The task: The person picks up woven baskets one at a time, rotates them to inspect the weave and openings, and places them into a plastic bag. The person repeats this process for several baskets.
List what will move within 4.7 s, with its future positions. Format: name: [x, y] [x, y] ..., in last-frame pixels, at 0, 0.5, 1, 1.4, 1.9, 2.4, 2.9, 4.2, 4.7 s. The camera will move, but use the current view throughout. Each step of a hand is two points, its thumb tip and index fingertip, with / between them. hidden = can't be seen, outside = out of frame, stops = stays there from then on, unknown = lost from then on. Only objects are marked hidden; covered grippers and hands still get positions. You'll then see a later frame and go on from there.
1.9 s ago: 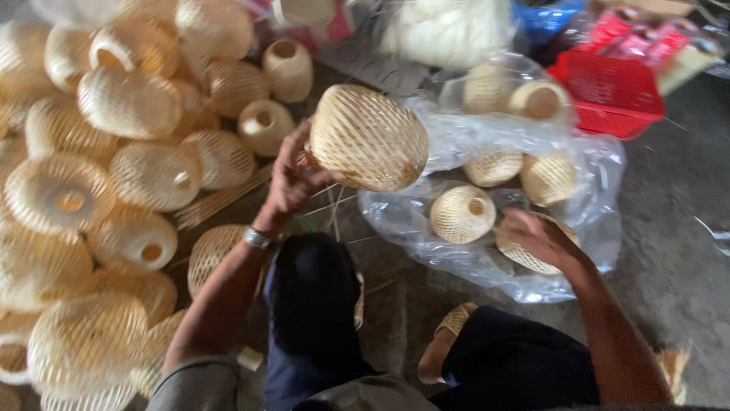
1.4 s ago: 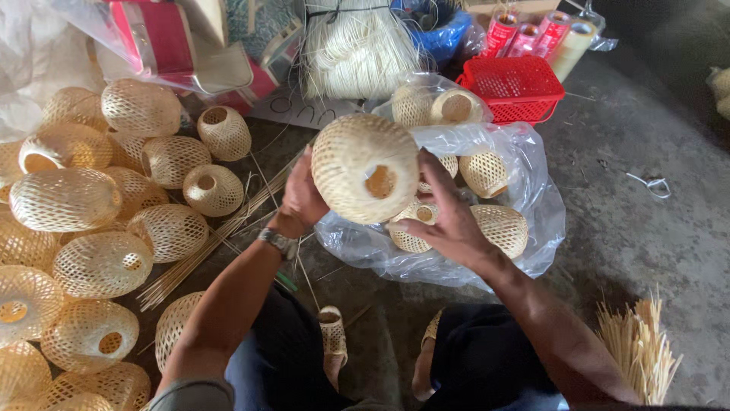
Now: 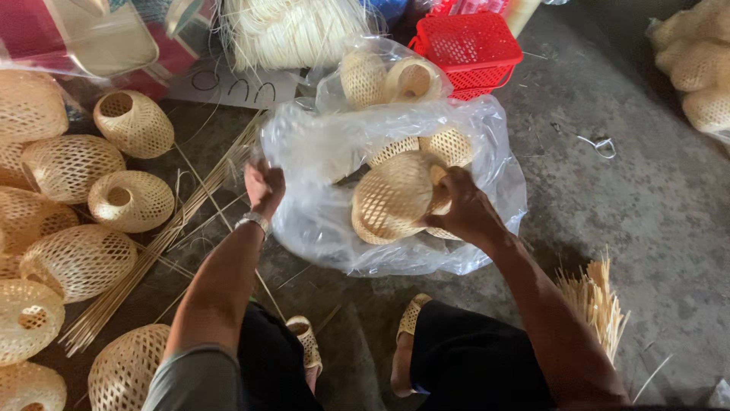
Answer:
woven bamboo basket: [396, 196] [358, 149] [348, 146] [341, 250] [390, 129] [363, 126] [365, 145] stops
woven bamboo basket: [374, 226] [374, 226] [374, 226] [374, 226] [374, 226] [374, 226] [351, 219] hidden hidden
woven bamboo basket: [447, 224] [447, 224] [447, 224] [447, 224] [447, 224] [447, 224] [447, 224] [447, 224] [417, 235]
large clear plastic bag: [390, 186] [384, 164] [361, 166] [351, 168] [369, 173] [363, 149] [359, 149] [339, 174] [329, 187]
left hand: [281, 175]/[248, 158] [262, 135]/[268, 118] [217, 122]/[228, 118] [199, 131]/[179, 100] [273, 99]/[261, 84] [259, 75]/[262, 62] [237, 62]/[236, 69] [221, 104]/[177, 78] [299, 298]/[329, 273]
right hand: [421, 224]/[437, 180] [383, 153]/[385, 115] [372, 169]/[381, 126] [365, 241]/[356, 211] [395, 167]/[412, 145] [386, 146]/[398, 126] [349, 259]/[339, 216] [315, 275]/[305, 271] [423, 270]/[415, 221]

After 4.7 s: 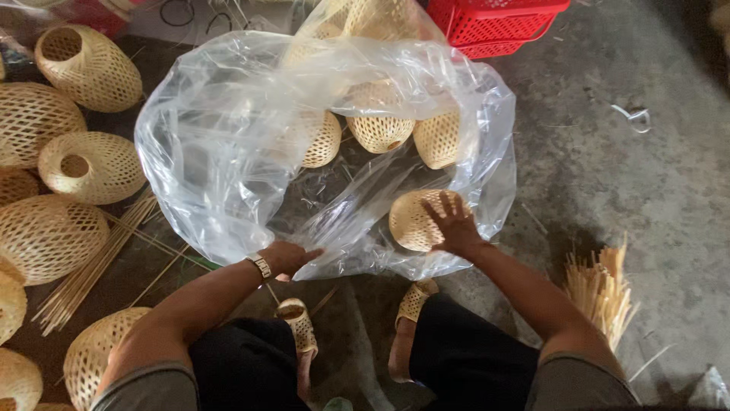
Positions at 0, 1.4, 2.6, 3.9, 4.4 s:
woven bamboo basket: [428, 220] [318, 161] [333, 136] stops
woven bamboo basket: [48, 239] [48, 239] [50, 162] [383, 249] [375, 270]
large clear plastic bag: [328, 152] [369, 159] [355, 158] stops
left hand: [294, 273]/[326, 248] [347, 304]/[373, 293] [58, 221]/[37, 220] [278, 291]/[274, 183] [256, 264]/[285, 200]
right hand: [427, 251]/[422, 199] [330, 196]/[317, 142] [445, 234]/[444, 208] [537, 259]/[471, 165] [482, 262]/[451, 201]

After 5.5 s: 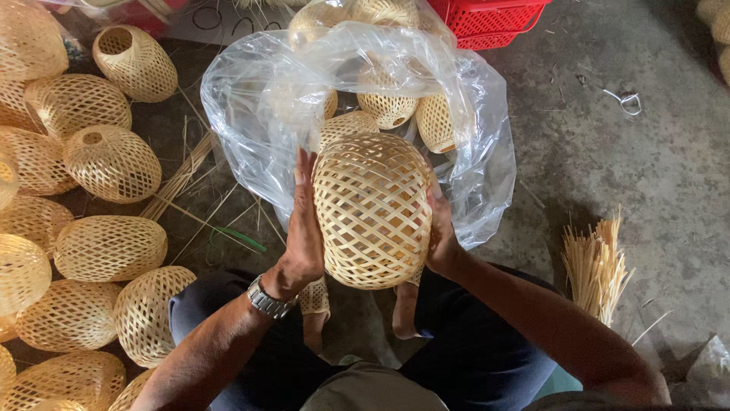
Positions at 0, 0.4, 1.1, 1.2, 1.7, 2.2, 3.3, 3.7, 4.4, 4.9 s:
woven bamboo basket: [373, 210] [374, 210] [375, 211] [375, 211] [377, 209] [373, 207] [389, 188] [382, 172] [376, 177] [371, 173]
left hand: [297, 184]/[300, 148] [320, 191]/[308, 146] [322, 182]/[323, 147] [324, 183]/[325, 148] [336, 186]/[324, 143] [317, 177]/[330, 140] [300, 156]/[340, 136] [294, 148]/[321, 132] [306, 152]/[331, 128] [306, 160]/[311, 126]
right hand: [405, 228]/[423, 184] [397, 228]/[420, 178] [394, 239]/[395, 203] [395, 239]/[394, 205] [422, 202]/[394, 175] [416, 202]/[403, 156] [464, 132]/[413, 136] [470, 133]/[437, 111] [461, 156]/[454, 121] [398, 203]/[431, 145]

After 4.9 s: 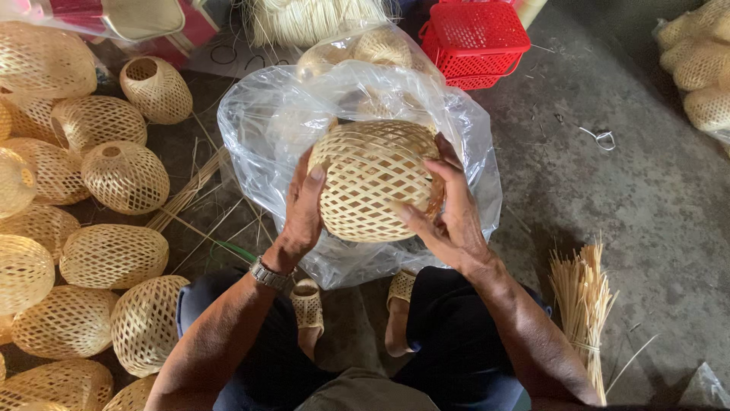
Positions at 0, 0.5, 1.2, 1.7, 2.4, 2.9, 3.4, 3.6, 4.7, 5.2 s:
woven bamboo basket: [375, 180] [372, 177] [376, 177] [377, 177] [384, 173] [435, 185] [352, 217] stops
woven bamboo basket: [114, 256] [114, 256] [114, 256] [114, 256] [114, 256] [114, 256] [114, 256] [114, 256] [85, 258] [108, 240]
left hand: [317, 170]/[320, 144] [312, 168]/[314, 140] [306, 160]/[317, 141] [302, 154]/[310, 135] [313, 169]/[345, 171] [334, 221]/[330, 180] [299, 218]/[299, 208] [248, 197]/[244, 182] [127, 248]/[67, 239] [151, 238]/[88, 225]
right hand: [398, 210]/[427, 158] [402, 208]/[417, 179] [393, 221]/[398, 192] [401, 212]/[421, 165] [455, 167]/[453, 146] [435, 168]/[439, 147] [411, 186]/[414, 156] [424, 196]/[425, 172] [442, 212]/[446, 199] [452, 212]/[456, 199]

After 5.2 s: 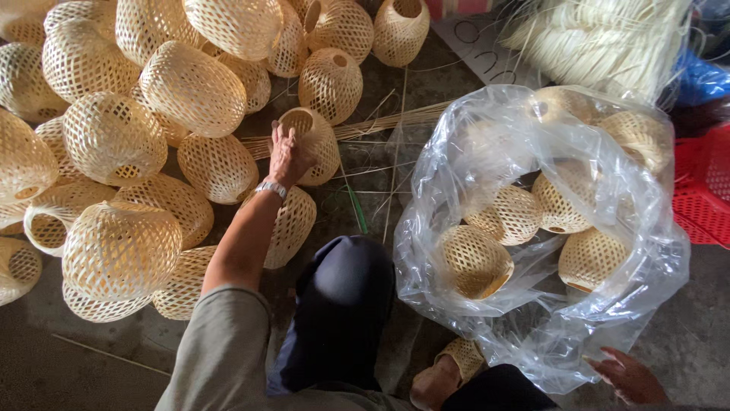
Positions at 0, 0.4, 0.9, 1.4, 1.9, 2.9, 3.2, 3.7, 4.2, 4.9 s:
woven bamboo basket: [306, 146] [440, 163] hidden hidden hidden outside outside outside outside outside
left hand: [324, 163]/[295, 121] [384, 192]/[363, 149] [610, 362]/[647, 280] [612, 259]/[610, 233] [595, 251]/[590, 226] [555, 267]/[561, 234] [553, 264]/[560, 233] [557, 272]/[561, 236] [590, 279]/[601, 256] [617, 309]/[629, 277]
right hand: [590, 354]/[597, 342] [586, 330]/[591, 305] outside/[726, 333] outside outside outside/[718, 312] outside/[716, 309] outside outside outside/[683, 313]

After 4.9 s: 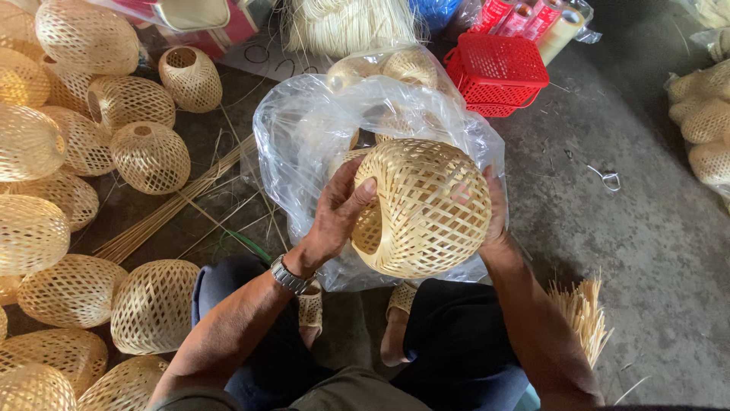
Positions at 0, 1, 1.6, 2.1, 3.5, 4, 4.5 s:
woven bamboo basket: [421, 208] [406, 199] [395, 198] [394, 194] [410, 182] [409, 184] [406, 197]
left hand: [370, 184]/[380, 159] [353, 169]/[371, 170] [353, 173]/[360, 178] [373, 183]/[351, 159] [379, 199]/[361, 143] [385, 194]/[365, 146] [383, 212]/[363, 146]
right hand: [492, 166]/[452, 160] [477, 160]/[447, 158] [413, 202]/[455, 163] [398, 216]/[427, 166] [426, 187]/[433, 155] [429, 186]/[434, 157] [425, 219]/[446, 153]

